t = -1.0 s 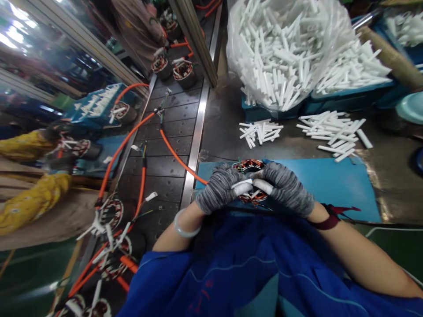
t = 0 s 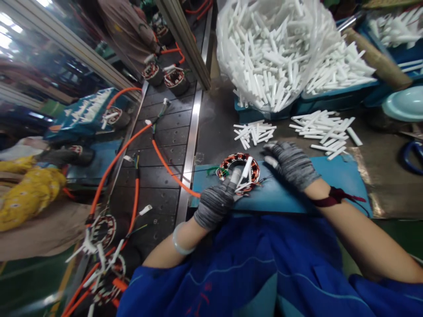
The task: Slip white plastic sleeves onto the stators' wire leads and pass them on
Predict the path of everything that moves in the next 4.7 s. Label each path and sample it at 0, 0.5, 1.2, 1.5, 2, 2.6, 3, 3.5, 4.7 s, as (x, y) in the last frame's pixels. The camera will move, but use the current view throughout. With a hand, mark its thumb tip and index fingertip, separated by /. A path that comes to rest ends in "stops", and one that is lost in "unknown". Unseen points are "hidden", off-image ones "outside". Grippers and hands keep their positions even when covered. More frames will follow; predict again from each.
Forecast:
white plastic sleeve: hidden (270, 149) (258, 170) (272, 174) (263, 173) (255, 163) (265, 167) stops
white plastic sleeve: hidden hidden (272, 141) (272, 141) (272, 141) (272, 141) (274, 139) (273, 185) (261, 187)
left hand: (241, 191)/(237, 170) (241, 192)/(241, 173) (234, 192)/(240, 182) (235, 189)/(245, 178) (236, 192)/(245, 179) (247, 191)/(247, 177) (239, 191)/(250, 184) (241, 192)/(250, 183) (246, 194)/(243, 178)
right hand: (264, 156)/(261, 148) (270, 152)/(270, 147) (255, 174)/(251, 169) (258, 179)/(258, 179) (256, 169)/(270, 194) (257, 168)/(253, 163) (270, 152)/(270, 147) (278, 185)/(275, 182) (286, 176)/(277, 180)

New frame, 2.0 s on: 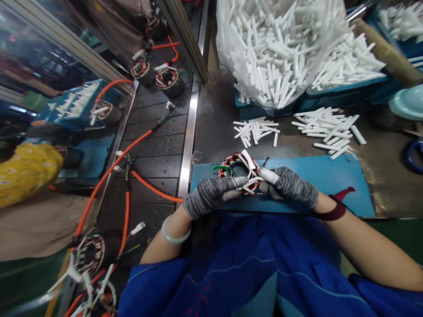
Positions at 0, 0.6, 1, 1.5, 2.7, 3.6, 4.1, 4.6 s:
copper-wound stator with orange cable: (239, 173) (238, 173) (239, 174) (240, 174) (240, 173) (119, 192) (94, 248) (94, 248)
copper-wound stator with orange cable: (169, 81) (169, 81) (169, 81) (169, 81) (169, 81) (169, 81) (133, 83) (147, 110)
white plastic sleeve: (266, 173) (257, 163) (267, 166) (267, 166) (267, 166) hidden hidden hidden
white plastic sleeve: (276, 139) (276, 139) (276, 137) (276, 185) (263, 187) hidden hidden hidden
left hand: (237, 193)/(247, 179) (248, 191)/(248, 177) (240, 191)/(251, 184) (242, 192)/(251, 182) (247, 194)/(244, 177) (144, 180)/(137, 185) (181, 115)/(175, 107) (186, 123)/(180, 115)
right hand: (260, 170)/(273, 195) (260, 168)/(255, 162) (272, 151)/(272, 145) (281, 186)/(277, 182) (290, 176)/(279, 180) (285, 189)/(276, 185) stops

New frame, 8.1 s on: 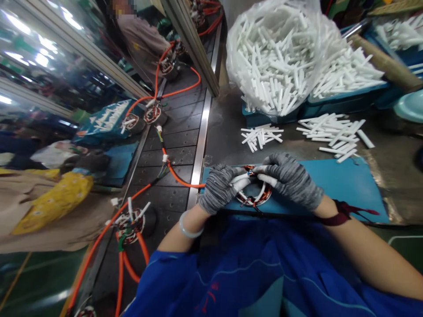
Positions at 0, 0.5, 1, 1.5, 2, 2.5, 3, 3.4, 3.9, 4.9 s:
copper-wound stator with orange cable: (252, 186) (254, 186) (248, 180) stops
white plastic sleeve: hidden hidden hidden hidden hidden hidden (274, 139) (279, 138) (275, 174) (262, 172)
left hand: (249, 179)/(246, 171) (267, 182)/(261, 173) (247, 199)/(238, 170) (249, 195)/(245, 171) (251, 198)/(252, 172) (248, 199)/(248, 188) (247, 200)/(249, 188) (247, 198)/(251, 187) (246, 196)/(248, 186) (252, 193)/(254, 176)
right hand: (258, 176)/(252, 172) (272, 176)/(270, 171) (266, 192)/(267, 188) (261, 183)/(258, 179) (265, 172)/(264, 175) (260, 199)/(250, 200) (278, 162)/(274, 164) (282, 147)/(286, 142) (284, 174)/(275, 171) (267, 166)/(259, 162)

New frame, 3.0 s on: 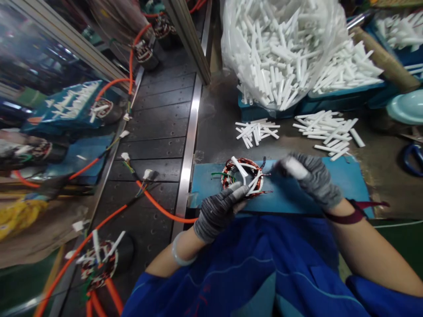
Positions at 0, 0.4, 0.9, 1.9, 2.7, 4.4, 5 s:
copper-wound stator with orange cable: (242, 178) (239, 180) (244, 176) (246, 180) (246, 180) (252, 176) (194, 175)
white plastic sleeve: (274, 135) (276, 134) (275, 173) (258, 170) (267, 166) (267, 166) (200, 155)
white plastic sleeve: hidden hidden hidden hidden (293, 168) (266, 191) (211, 170)
left hand: (242, 200)/(245, 187) (242, 198)/(248, 186) (242, 196)/(244, 185) (249, 193)/(250, 175) (251, 192)/(254, 181) (245, 201)/(244, 178) (199, 194)/(194, 173)
right hand: (276, 160)/(271, 162) (278, 143)/(282, 138) (284, 174)/(275, 170) (265, 164)/(256, 160) (300, 171)/(295, 168) (304, 180)/(290, 184) (289, 191)/(284, 186)

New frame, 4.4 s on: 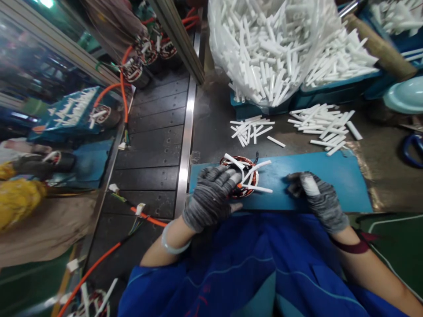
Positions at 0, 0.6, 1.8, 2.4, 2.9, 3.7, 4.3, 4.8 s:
copper-wound stator with orange cable: (239, 176) (184, 178) (84, 177) stops
white plastic sleeve: (262, 164) (194, 157) (77, 157) stops
white plastic sleeve: (262, 189) (205, 171) (99, 157) stops
left hand: (242, 200)/(239, 178) (196, 194)/(191, 174) (250, 193)/(252, 178) (251, 193)/(253, 177) (246, 197)/(251, 181) (246, 194)/(251, 180) (248, 194)/(252, 180) (249, 196)/(253, 183)
right hand: (299, 177)/(287, 181) (286, 189)/(281, 184) unknown

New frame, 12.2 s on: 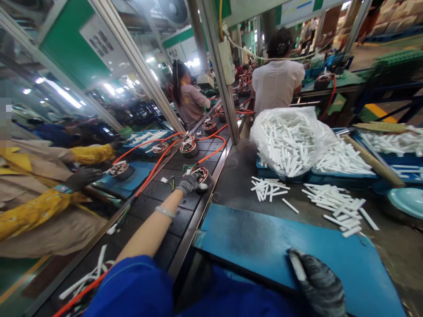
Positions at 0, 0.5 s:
copper-wound stator with orange cable: (199, 178) (228, 218)
left hand: (208, 184)/(205, 177) (236, 233)/(239, 215)
right hand: (305, 263)/(290, 254) (258, 247)/(250, 238)

